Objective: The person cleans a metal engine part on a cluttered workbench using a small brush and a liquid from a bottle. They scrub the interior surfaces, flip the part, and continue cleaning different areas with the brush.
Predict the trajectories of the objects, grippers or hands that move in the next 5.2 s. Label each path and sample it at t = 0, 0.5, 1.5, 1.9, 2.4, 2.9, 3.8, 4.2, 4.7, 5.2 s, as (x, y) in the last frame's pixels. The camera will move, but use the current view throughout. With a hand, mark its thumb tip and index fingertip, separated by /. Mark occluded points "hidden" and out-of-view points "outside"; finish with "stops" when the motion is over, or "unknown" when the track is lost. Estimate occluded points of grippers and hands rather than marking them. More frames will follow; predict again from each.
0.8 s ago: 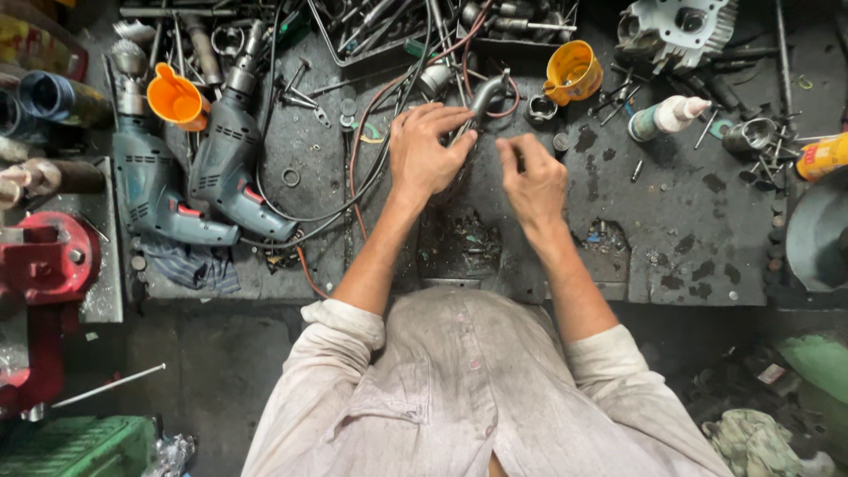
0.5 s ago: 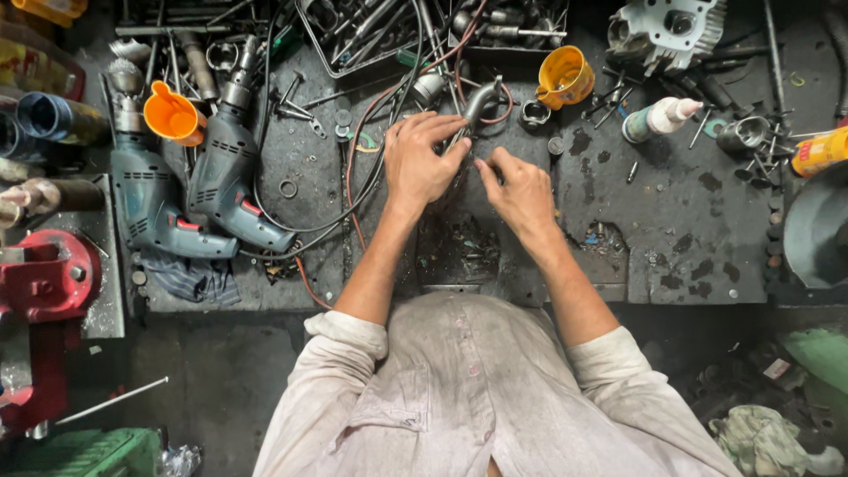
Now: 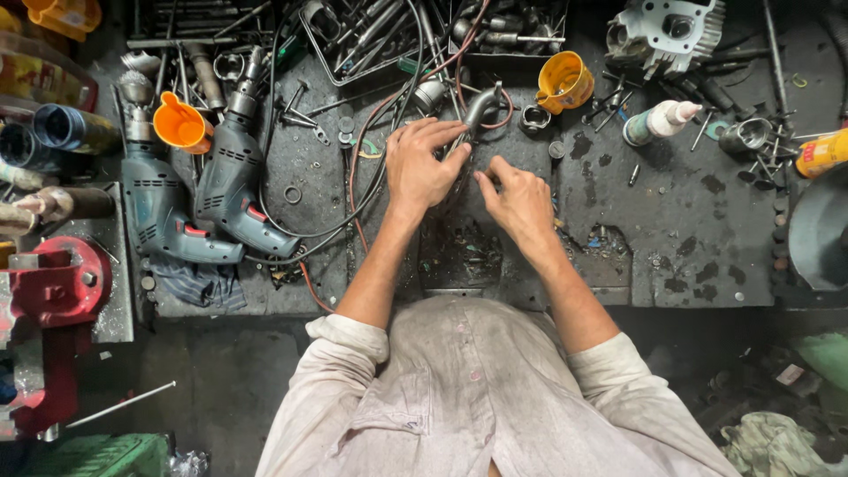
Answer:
small thin brush with tan handle: hidden hidden hidden hidden hidden hidden (553, 178) (555, 160) (554, 173) (563, 195)
right hand: (476, 176)/(492, 177) (461, 183)/(474, 184) (464, 178)/(470, 188) (462, 181)/(468, 190) (456, 185)/(461, 194) (455, 181)/(462, 184) (470, 184)/(480, 174) (473, 176)/(481, 167) (475, 174)/(480, 167) (469, 190)/(483, 181)

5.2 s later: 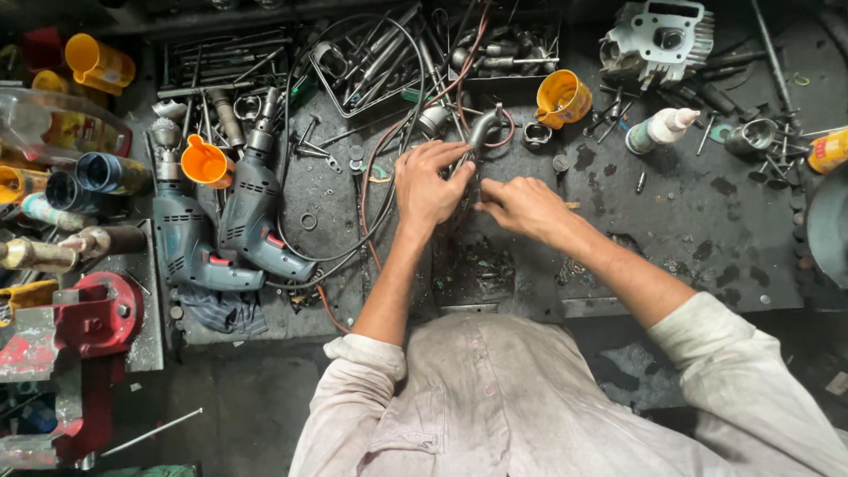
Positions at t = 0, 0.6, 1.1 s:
small thin brush with tan handle: (570, 205) (566, 198) (560, 182)

